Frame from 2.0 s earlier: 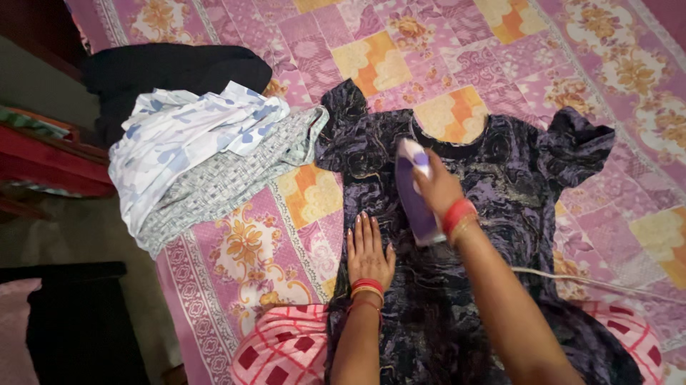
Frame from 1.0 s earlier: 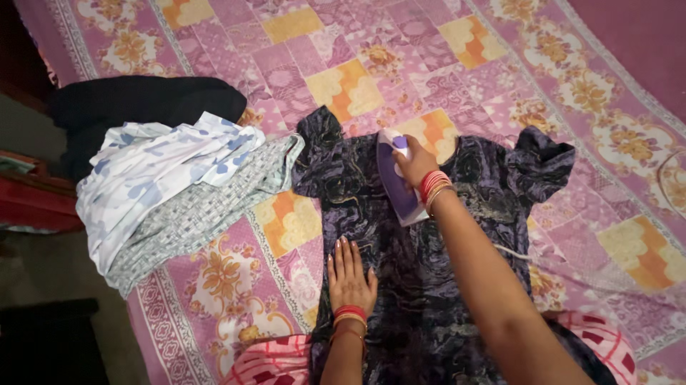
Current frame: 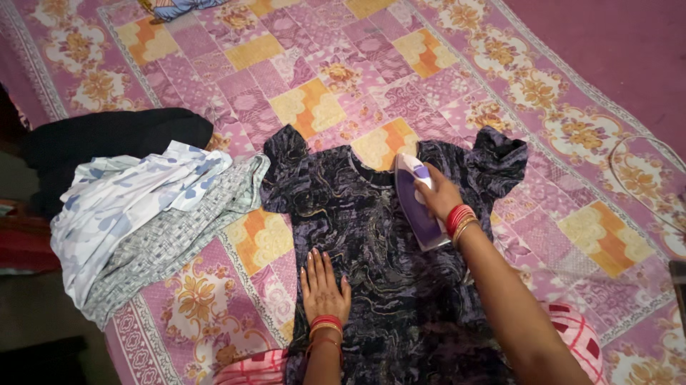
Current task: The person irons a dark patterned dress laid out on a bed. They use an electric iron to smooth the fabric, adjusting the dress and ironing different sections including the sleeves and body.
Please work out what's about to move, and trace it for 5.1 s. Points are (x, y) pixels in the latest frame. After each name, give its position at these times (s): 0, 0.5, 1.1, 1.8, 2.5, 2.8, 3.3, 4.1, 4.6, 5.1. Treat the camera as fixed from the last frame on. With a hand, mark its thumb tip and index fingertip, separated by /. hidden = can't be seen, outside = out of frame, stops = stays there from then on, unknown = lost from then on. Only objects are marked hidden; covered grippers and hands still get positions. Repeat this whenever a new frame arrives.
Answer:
purple and white electric iron: (419, 200) (452, 247) (427, 211) (450, 240) (465, 258) (438, 265) (464, 269) (421, 212) (449, 209) (414, 191)
right hand: (417, 183)/(425, 163) (452, 240)/(451, 211) (433, 212)/(416, 183) (463, 241)/(441, 217) (472, 259)/(453, 234) (448, 267)/(425, 243) (474, 272)/(452, 246) (422, 211)/(407, 187) (455, 210)/(439, 185) (418, 192)/(402, 171)

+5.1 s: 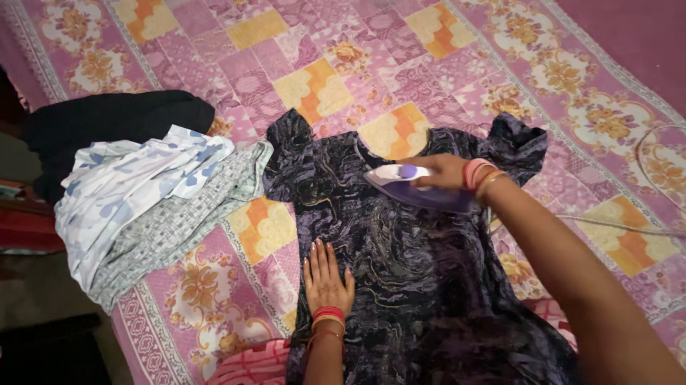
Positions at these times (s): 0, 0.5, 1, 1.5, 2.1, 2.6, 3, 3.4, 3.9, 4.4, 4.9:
purple and white electric iron: (415, 185) (463, 196) (492, 226) outside (589, 224) (602, 218) stops
dark marble-patterned dress: (399, 257) (399, 257) (399, 257) (399, 257) (399, 257) (399, 257) (399, 257) (399, 257) (405, 269) (369, 287) (319, 350)
left hand: (347, 269)/(325, 242) (346, 268)/(324, 242) (346, 267)/(325, 240) (345, 263)/(325, 238) (405, 340)/(409, 315) (403, 363)/(406, 342) (389, 356)/(389, 343) (378, 339)/(373, 322) (314, 277)/(288, 272) (217, 284)/(218, 275) outside
right hand: (419, 185)/(404, 163) (460, 189)/(459, 161) (491, 216)/(494, 192) (658, 261)/(671, 255) (568, 238)/(577, 226) (590, 249)/(627, 240) (431, 375)/(435, 351) (420, 334)/(429, 306) (492, 263)/(522, 242) (456, 295)/(449, 274) outside/(390, 378)

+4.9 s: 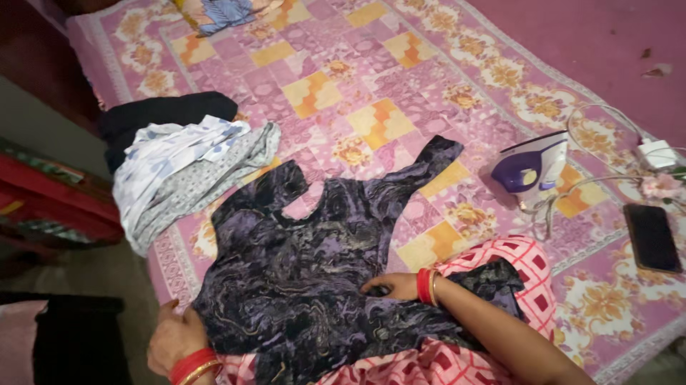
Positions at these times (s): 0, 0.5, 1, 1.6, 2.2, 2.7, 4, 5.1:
dark marble-patterned dress: (305, 278) (324, 273) (311, 276) (323, 268) (333, 245) (325, 247) (327, 233) (329, 233)
left hand: (192, 306)/(175, 302) (322, 198)/(312, 188) (330, 191)/(320, 182) (325, 187)/(320, 184) (296, 205)/(291, 200) (308, 195)/(303, 188) (319, 196)/(302, 178) (318, 201)/(305, 178)
right hand: (376, 305)/(361, 294) (442, 177)/(451, 171) (453, 151)/(457, 138) (448, 149)/(454, 147) (488, 137)/(495, 135) (462, 148)/(467, 135) (470, 169)/(480, 168) (428, 164)/(440, 143)

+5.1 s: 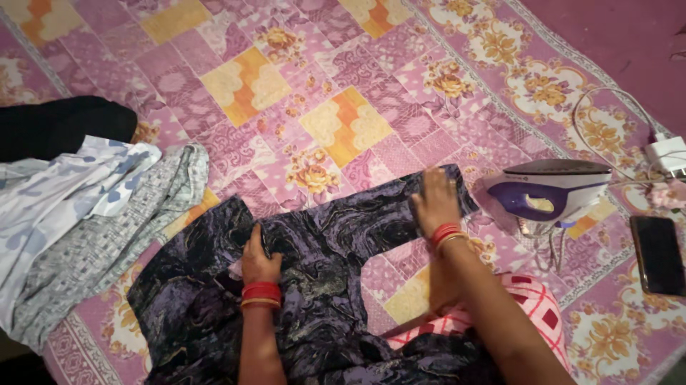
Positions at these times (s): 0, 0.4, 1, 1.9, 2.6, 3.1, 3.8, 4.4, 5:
purple and white electric iron: (547, 192) (547, 192) (547, 192) (547, 192) (547, 192) (547, 192) (547, 192) (547, 192) (536, 203)
dark marble-patterned dress: (295, 305) (293, 313) (294, 311) (269, 325) stops
left hand: (276, 252)/(255, 223) (278, 243)/(259, 225) (266, 249)/(247, 222) (347, 248)/(315, 211) (329, 240)/(293, 208) (331, 238)/(292, 205) (332, 236)/(295, 203) (368, 261)/(345, 226) (342, 265)/(318, 241)
right hand: (414, 195)/(429, 167) (448, 181)/(457, 166) (456, 167)/(465, 161) (361, 218)/(368, 185) (352, 221)/(363, 182) (358, 225)/(362, 187) (430, 197)/(451, 164) (471, 219)/(467, 207) (506, 231)/(515, 234)

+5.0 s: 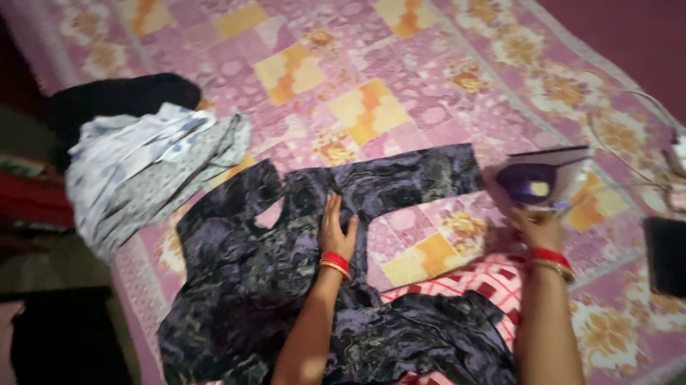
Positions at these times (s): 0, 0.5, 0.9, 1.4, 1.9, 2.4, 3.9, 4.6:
purple and white electric iron: (539, 182) (511, 153) (349, 201) (341, 175) (379, 214) (358, 190) (397, 181) (421, 182)
left hand: (354, 218)/(337, 196) (341, 236)/(316, 210) (349, 245)/(313, 208) (349, 241)/(313, 205) (356, 234)/(331, 204) (362, 232)/(334, 199) stops
right hand: (514, 213)/(525, 219) (504, 182)/(521, 174) (366, 208)/(384, 196) (359, 177)/(378, 169) (392, 214)/(403, 217) (366, 183)/(375, 177) (402, 168)/(415, 177) (424, 166)/(437, 175)

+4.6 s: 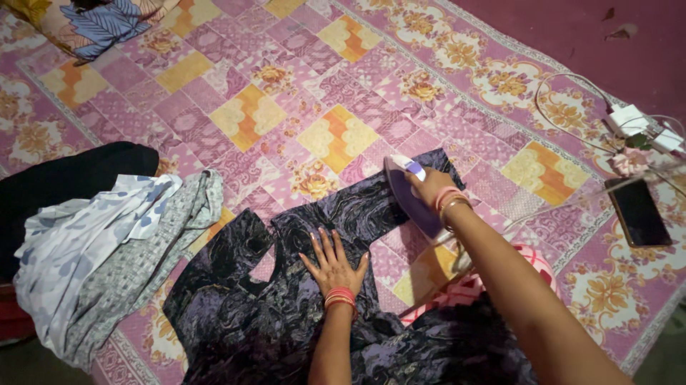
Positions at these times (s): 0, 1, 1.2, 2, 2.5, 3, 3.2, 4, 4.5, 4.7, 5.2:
purple and white electric iron: (415, 195) (440, 193) (445, 194) (457, 184) (464, 179) (407, 201) (368, 238) (322, 228) (326, 252) (315, 248) (328, 272)
left hand: (366, 254)/(331, 230) (368, 255)/(336, 230) (364, 253)/(331, 228) (367, 255)/(334, 231) (366, 259)/(334, 231) (320, 290)/(304, 273) (304, 274)/(289, 263) (279, 267)/(281, 251) (302, 258)/(295, 243) (303, 260)/(293, 241) (293, 260)/(293, 255)
right hand: (406, 175)/(418, 179) (434, 174)/(448, 179) (438, 176)/(449, 185) (451, 166)/(464, 172) (460, 159)/(470, 166) (401, 197)/(417, 195) (355, 236)/(369, 225) (304, 222)/(318, 213) (312, 246)/(326, 239) (297, 238)/(315, 232) (313, 263)/(328, 257)

